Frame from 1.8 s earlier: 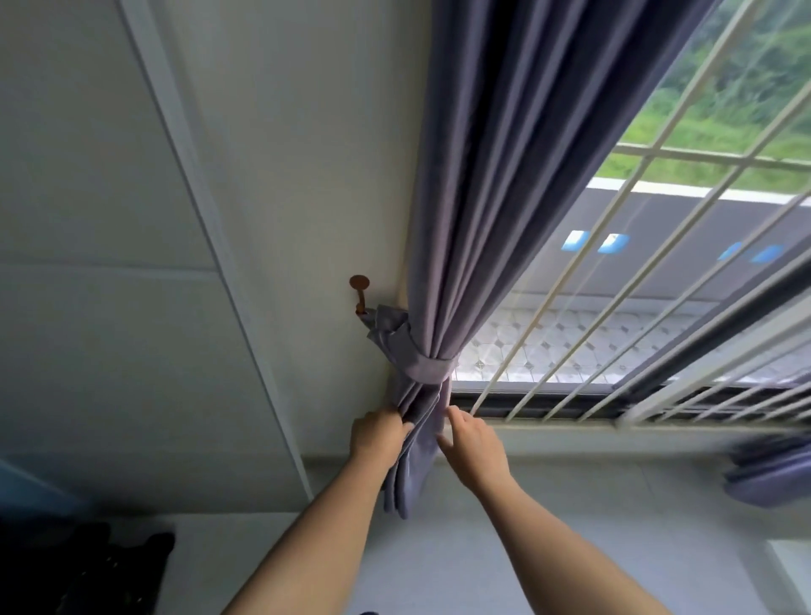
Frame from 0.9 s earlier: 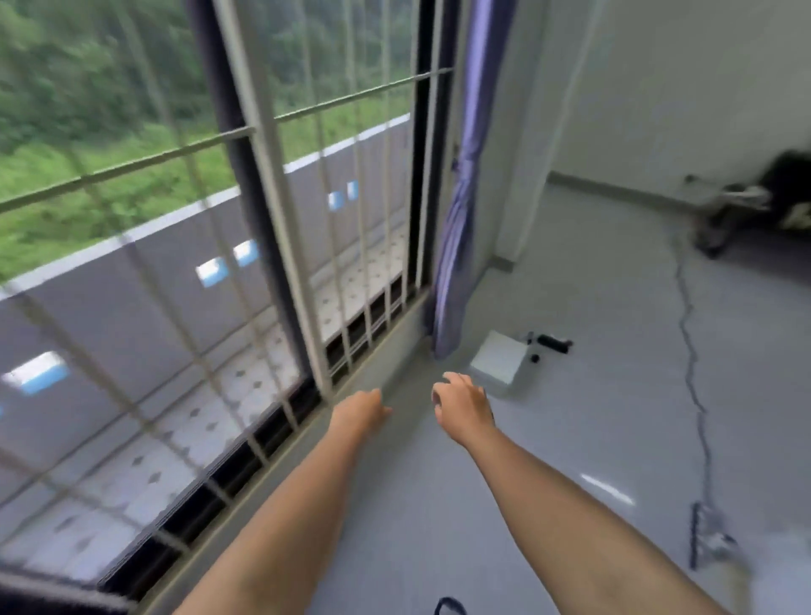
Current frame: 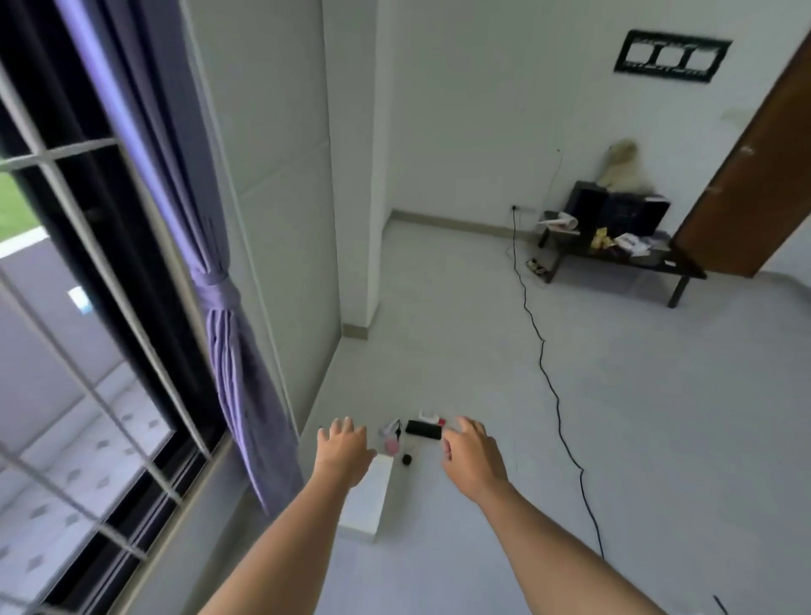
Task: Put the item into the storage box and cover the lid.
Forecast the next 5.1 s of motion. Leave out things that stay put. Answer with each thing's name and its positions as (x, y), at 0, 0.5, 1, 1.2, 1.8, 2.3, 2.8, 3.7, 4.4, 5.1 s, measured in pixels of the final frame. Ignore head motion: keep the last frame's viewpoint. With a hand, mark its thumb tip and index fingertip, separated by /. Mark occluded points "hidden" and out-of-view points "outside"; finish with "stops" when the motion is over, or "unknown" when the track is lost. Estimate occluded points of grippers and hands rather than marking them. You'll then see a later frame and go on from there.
white plastic box lid: (367, 497) (367, 497) (367, 497) (367, 497) (367, 497) (364, 486) (334, 539) (352, 599) (359, 589) (359, 589)
left hand: (374, 447)/(361, 425) (345, 376)/(326, 367) (347, 421)/(317, 426) (355, 438)/(328, 442) (351, 497)/(326, 508) (355, 525)/(335, 510) (333, 594)/(311, 600) outside (353, 453)/(343, 444) (400, 446)/(388, 439)
right hand: (455, 445)/(448, 447) (395, 358)/(391, 359) (373, 387)/(353, 379) (377, 415)/(356, 403) (361, 458)/(346, 441) (369, 454)/(357, 446) (328, 504)/(312, 503) (335, 576)/(324, 576) (355, 426)/(352, 425) (394, 426)/(387, 422)

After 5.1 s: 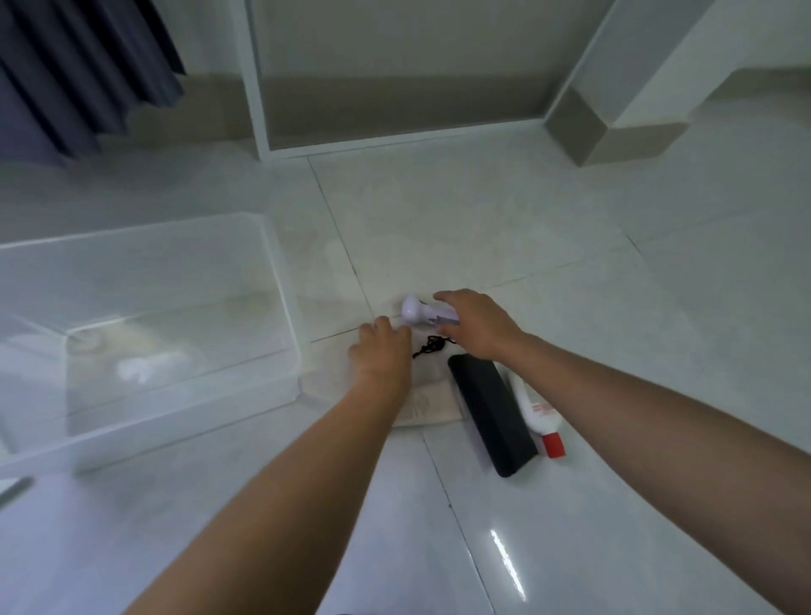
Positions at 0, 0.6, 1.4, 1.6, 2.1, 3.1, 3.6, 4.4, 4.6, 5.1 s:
round pink container: (332, 298) (248, 214) (190, 333) (195, 335) (204, 324) stops
lavender handheld device with black cord: (427, 312) (309, 195) (200, 307) (219, 298) (228, 298) (233, 321) stops
beige tube with black cap: (428, 408) (428, 408) (428, 408) (428, 408) (428, 408) (436, 400) (397, 261) (80, 339) (101, 335) (101, 347)
long black case: (492, 413) (492, 413) (492, 413) (492, 413) (492, 413) (478, 404) (424, 253) (144, 367) (151, 365) (142, 362)
left hand: (401, 373)/(396, 333) (282, 230)/(234, 168) (204, 351)/(175, 314) (205, 360)/(181, 314) (191, 343)/(178, 312) (409, 427)/(421, 383) (386, 304)/(375, 271) (76, 358)/(51, 358) (96, 370)/(64, 360) (96, 369)/(50, 337)
right hand: (437, 324)/(435, 303) (313, 197)/(317, 191) (248, 326)/(226, 329) (253, 325)/(234, 315) (249, 336)/(239, 311) (462, 399)/(477, 348) (404, 196)/(422, 169) (109, 341)/(143, 292) (121, 349)/(165, 297) (108, 358)/(160, 288)

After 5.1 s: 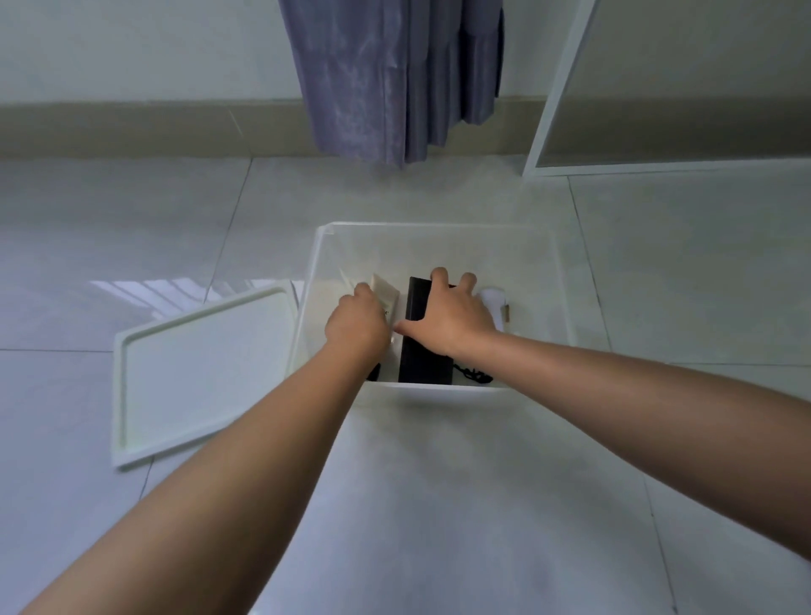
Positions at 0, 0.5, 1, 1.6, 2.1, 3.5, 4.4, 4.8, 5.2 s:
beige tube with black cap: (383, 311) (374, 333) (375, 340) (371, 348) (371, 347) (367, 338) stops
long black case: (426, 335) (411, 333) stops
white bottle with red cap: outside outside outside outside outside (805, 462) (442, 343) (446, 359) (450, 351)
left hand: (378, 327)/(356, 294) (364, 367)/(363, 310) (378, 366)/(371, 305) (365, 363)/(379, 316) (365, 371)/(360, 337) (634, 329)/(608, 298) (333, 262)/(304, 236) stops
right hand: (394, 323)/(436, 276) (403, 368)/(409, 282) (401, 380)/(380, 320) (401, 379)/(384, 322) (402, 368)/(404, 278) (761, 468)/outside (456, 371)/(438, 305) (454, 379)/(436, 330) (459, 362)/(455, 354)

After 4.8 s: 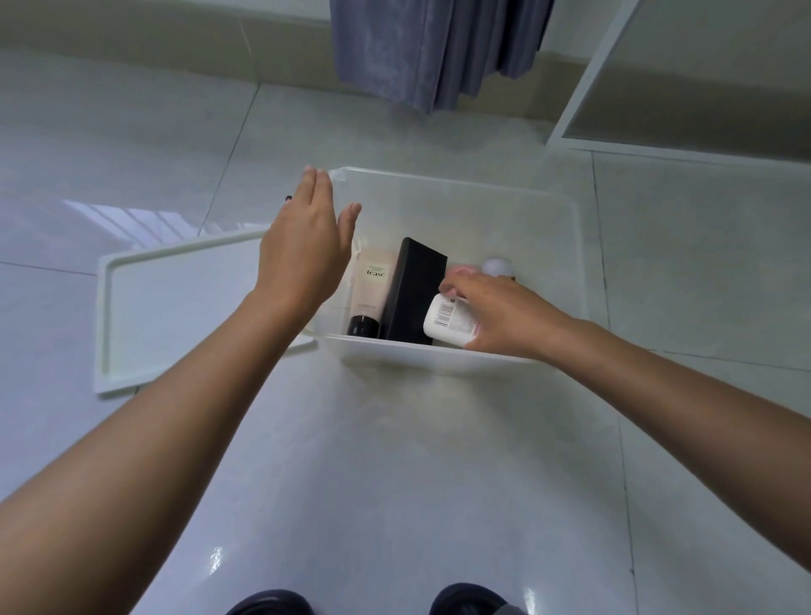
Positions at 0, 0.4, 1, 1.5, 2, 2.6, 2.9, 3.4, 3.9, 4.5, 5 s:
white plastic box lid: (190, 304) (190, 304) (190, 304) (190, 304) (190, 304) (190, 304) (190, 304) (190, 304) (190, 304) (195, 304) (121, 138)
white bottle with red cap: (452, 321) (458, 313) (469, 314) (469, 305) (466, 301) (459, 309) (454, 301) stops
left hand: (354, 205)/(320, 171) (352, 205)/(318, 171) (353, 205)/(320, 170) (355, 205)/(321, 171) (353, 206)/(320, 172) (352, 206)/(318, 170) (353, 206)/(319, 171) (355, 207)/(321, 171) (202, 68)/(177, 5) (119, 318)/(94, 329) outside
right hand: (455, 342)/(443, 292) (464, 326)/(459, 318) (479, 316)/(463, 300) (487, 283)/(466, 277) (452, 259)/(476, 257) (467, 342)/(456, 248) (481, 339)/(469, 241) (484, 341)/(485, 244) (293, 128)/(301, 105) (222, 274)/(247, 261) (302, 110)/(309, 118)

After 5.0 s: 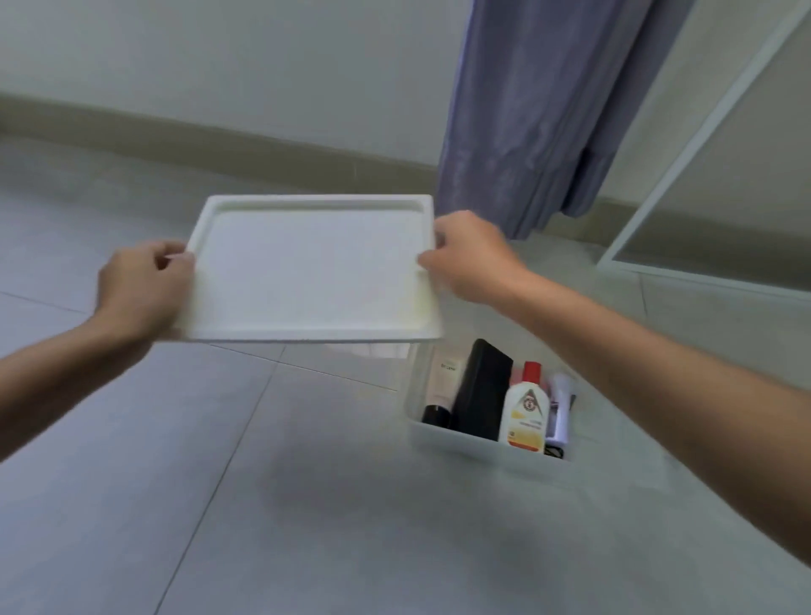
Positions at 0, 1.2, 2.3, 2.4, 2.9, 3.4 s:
white plastic box lid: (312, 269) (532, 378) (577, 269) (574, 255) (571, 233) (570, 233)
clear plastic storage box: (532, 393) (532, 393) (553, 339) (550, 326) (543, 301) (542, 302)
left hand: (187, 255)/(194, 248) (428, 348)/(428, 314) (526, 316)/(504, 246) (522, 300)/(501, 234) (518, 272)/(498, 212) (520, 268)/(490, 206)
right hand: (431, 252)/(437, 259) (642, 383)/(655, 348) (678, 292)/(673, 282) (674, 278)/(659, 291) (666, 252)/(657, 264) (663, 252)/(663, 235)

